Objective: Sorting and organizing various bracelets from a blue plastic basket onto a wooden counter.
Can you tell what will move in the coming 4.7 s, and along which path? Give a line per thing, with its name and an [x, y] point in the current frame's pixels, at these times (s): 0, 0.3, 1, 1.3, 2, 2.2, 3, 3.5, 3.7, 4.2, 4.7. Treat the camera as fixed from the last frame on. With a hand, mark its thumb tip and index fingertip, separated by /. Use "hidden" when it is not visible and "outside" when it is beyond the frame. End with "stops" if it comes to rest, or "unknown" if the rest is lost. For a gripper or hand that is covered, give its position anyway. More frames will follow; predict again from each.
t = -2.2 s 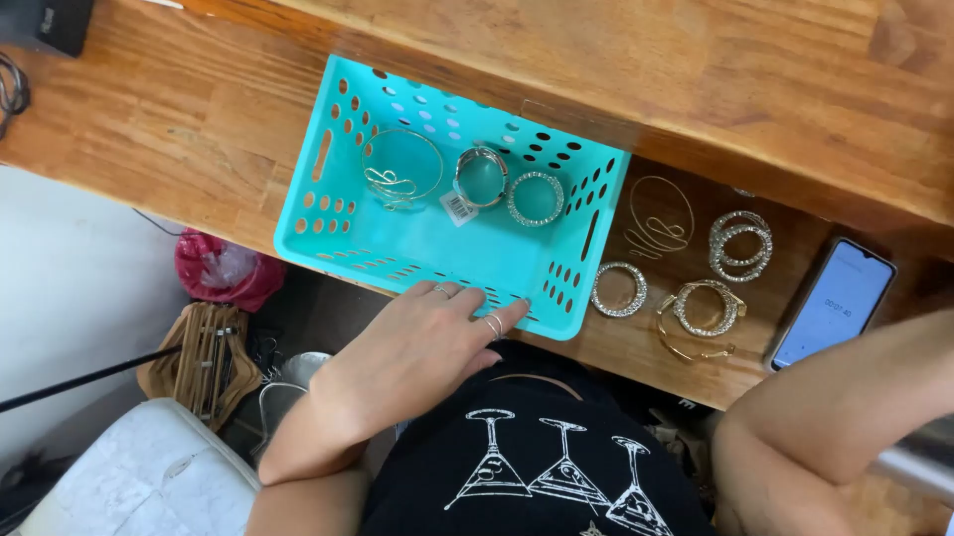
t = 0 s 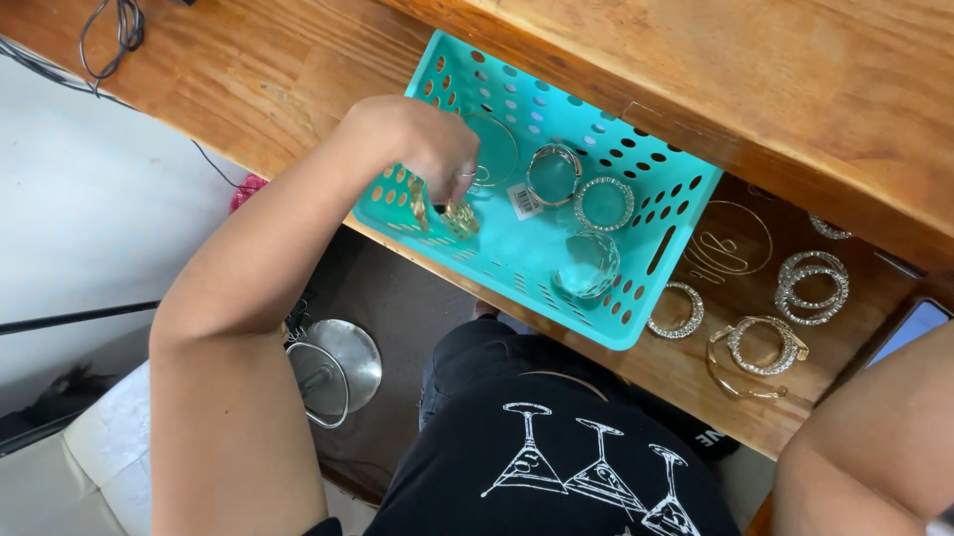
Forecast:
gold looped wire arm cuff: [730, 241] [730, 241] [730, 241] [730, 241] [730, 241] [730, 241] [729, 240] [679, 305] [577, 225] [523, 221] [520, 220]
rhinestone bracelet: [674, 310] [674, 310] [674, 310] [674, 310] [683, 414] [654, 370] [614, 198] [608, 208] [608, 208] [608, 208] hidden
rhinestone bracelet: [812, 292] [812, 292] [812, 292] [812, 292] [812, 292] [812, 292] [812, 292] [812, 292] [814, 294] [854, 309] [616, 206]
left hand: [435, 204]/[446, 202] [423, 195]/[421, 199] [468, 210]/[489, 208] [592, 267]/[594, 260] [683, 433]/[718, 373] [643, 397]/[631, 379] [599, 260]/[623, 208] [671, 368]/[680, 325] [572, 275]/[566, 265] [473, 249]/[477, 260] [530, 263]/[533, 243]

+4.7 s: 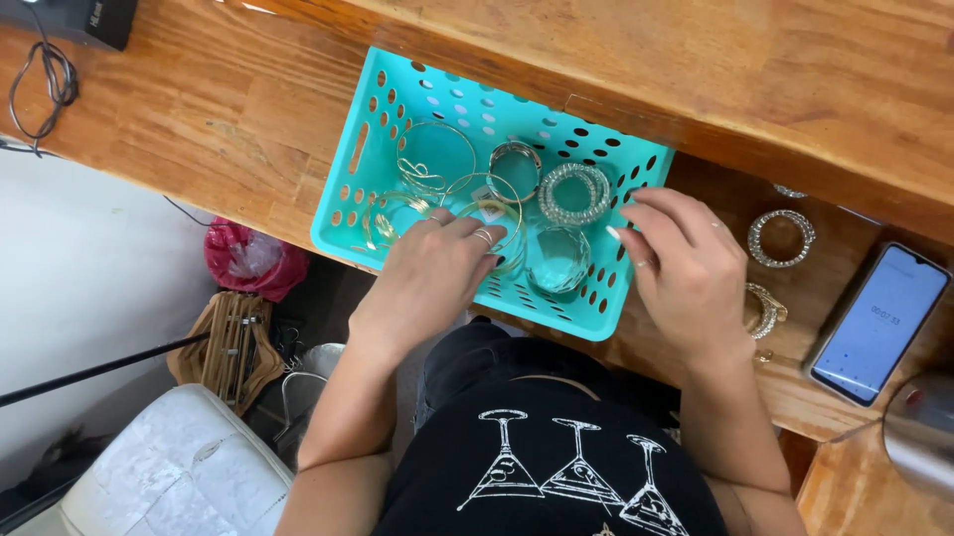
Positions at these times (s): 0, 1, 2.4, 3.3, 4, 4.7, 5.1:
gold zigzag multi-band cuff: [766, 325] [751, 333] [433, 153] stops
rhinestone bracelet: [781, 238] [781, 238] [679, 317] [564, 185] stops
rhinestone bracelet: [757, 311] [757, 311] [757, 311] [730, 300] [623, 309] [555, 168] [555, 168]
left hand: [499, 259]/[500, 239] [649, 350]/[701, 340] [636, 367]/[677, 336] [601, 292]/[619, 282] [610, 343]/[628, 326] [598, 284]/[617, 256] [682, 404]/[700, 336]
right hand: [626, 223]/[630, 212] [768, 392]/[753, 381] [702, 354]/[700, 342] [682, 329]/[717, 317] [655, 369]/[662, 338] [689, 193]/[701, 173] [754, 389]/[751, 381]

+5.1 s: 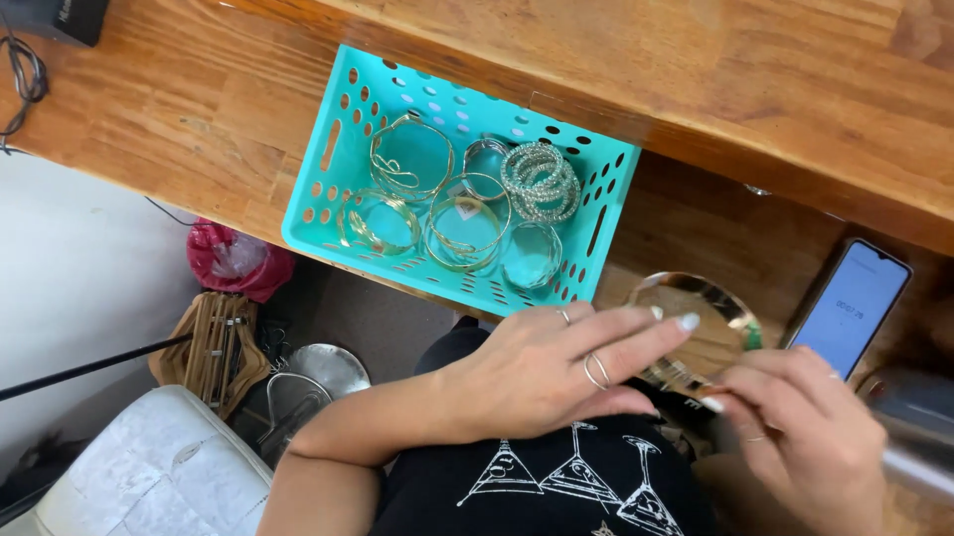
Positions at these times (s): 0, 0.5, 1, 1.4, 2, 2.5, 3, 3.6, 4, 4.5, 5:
gold looped wire arm cuff: [410, 159] [410, 159] [410, 159] [410, 159] [413, 153] [413, 168] [437, 226] [471, 201] [453, 241] [338, 235] [516, 241]
gold zigzag multi-band cuff: [413, 155] [413, 155] [413, 155] [413, 155] [421, 154] [426, 166] [465, 233] [515, 194] [516, 251] [594, 133] outside
wide polished gold cuff: [693, 333] [445, 214] [452, 206] [447, 208] [447, 208] [447, 208] [447, 208] [447, 208] [447, 208] [447, 208] hidden
rhinestone bracelet: [757, 189] [754, 183] [718, 264] [574, 166] [573, 194] stops
left hand: [651, 399]/[668, 332] [474, 256]/[463, 259] [482, 264]/[473, 227] [463, 264]/[455, 262] [371, 171]/[395, 183] [395, 133]/[416, 130] [443, 167]/[453, 126] [467, 203]/[480, 216] [435, 183]/[432, 243] [300, 195]/[318, 220] [487, 227]/[497, 236]
right hand: [724, 385]/[722, 377] [721, 218]/[751, 180] [742, 285]/[745, 277] [568, 203]/[576, 193] [601, 326]/[598, 298] [584, 288]/[583, 261] [474, 225]/[467, 178] [517, 230]/[519, 198] [517, 290]/[527, 287] [886, 372]/[848, 380] outside

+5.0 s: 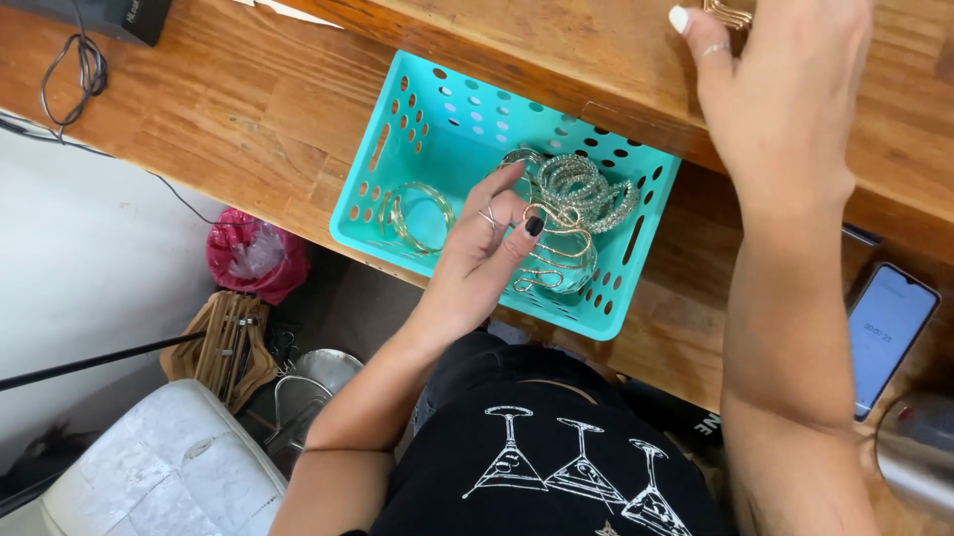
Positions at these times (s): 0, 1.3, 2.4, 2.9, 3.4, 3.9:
gold looped wire arm cuff: [549, 247] [932, 54] stops
gold looped wire arm cuff: [500, 222] [500, 222] [563, 229] [565, 233] [616, 247] [579, 296]
gold zigzag multi-band cuff: [730, 13] [780, 15] stops
wide polished gold cuff: hidden [491, 188] [510, 198] [496, 205] [518, 227] [494, 210]
left hand: [531, 227]/[538, 238] [489, 229]/[492, 154] [486, 232]/[481, 156] [438, 233]/[443, 167] [459, 255]/[475, 168] [514, 275]/[524, 218]
right hand: [703, 19]/outside [933, 323]/[905, 311] [603, 213]/[604, 217] [636, 245]/[631, 239] [679, 286]/[680, 277] [658, 323]/[650, 315]

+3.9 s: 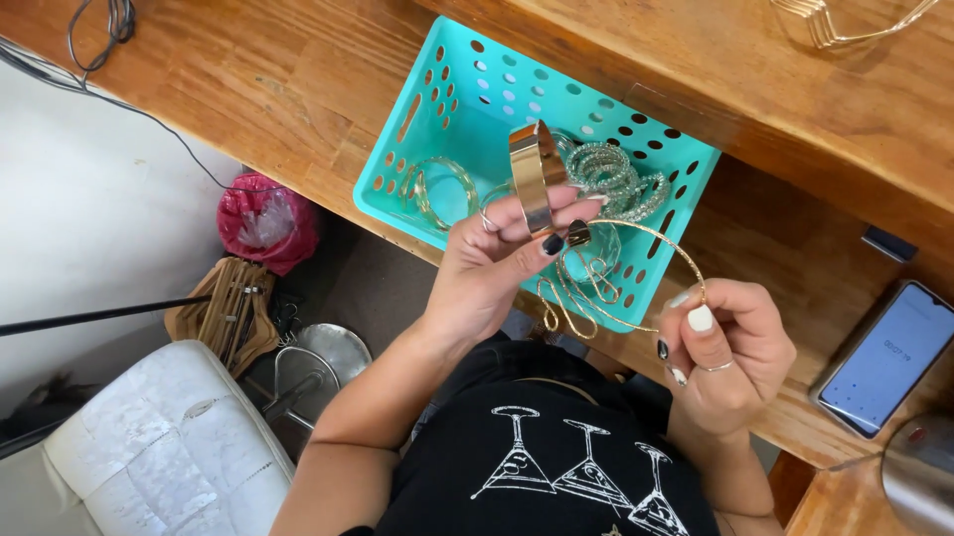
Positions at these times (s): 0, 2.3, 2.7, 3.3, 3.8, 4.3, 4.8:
gold looped wire arm cuff: [622, 278] outside stops
wide polished gold cuff: [541, 182] outside outside stops
shiny silver cuff: [589, 255] [589, 255] [591, 251] [663, 278] [772, 247] [767, 207] [767, 207]
rhinestone bracelet: [614, 177] [614, 177] [614, 177] [614, 177] [614, 177] [621, 179] [694, 252]
rhinestone bracelet: [599, 168] [599, 168] [599, 168] [599, 168] [607, 162] [618, 165] [715, 263]
left hand: [554, 252]/[568, 194] [544, 236]/[588, 209] [573, 276]/[574, 246] [626, 315]/[612, 323] [572, 197]/[585, 184] [611, 184]/[606, 178] [690, 315]/[687, 280]
right hand: [697, 314]/[687, 306] outside unknown

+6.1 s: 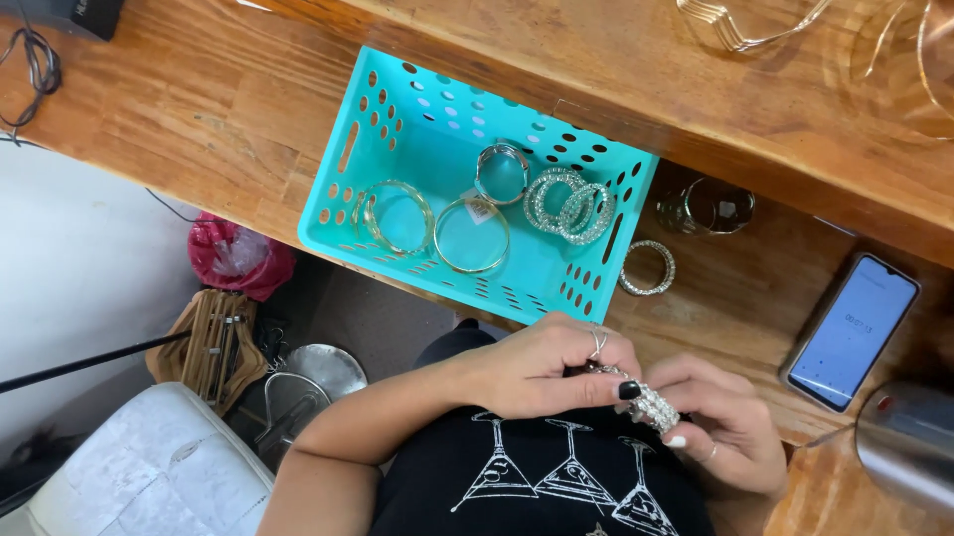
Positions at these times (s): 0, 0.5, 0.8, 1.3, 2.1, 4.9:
rhinestone bracelet: [641, 399] [667, 282] [648, 266] stops
rhinestone bracelet: [587, 213] [587, 213] [585, 212] [608, 264] [794, 293] [878, 104]
left hand: [627, 389]/[632, 399] [551, 238]/[560, 201] [555, 254]/[561, 259] [606, 312]/[601, 312] [460, 263]/[449, 234] [478, 213]/[480, 209]
right hand: [674, 430]/[641, 415] [661, 307]/[664, 302] [646, 290]/[652, 273] [683, 326]/[715, 295] [783, 314]/[794, 300] [863, 388]/[850, 362]

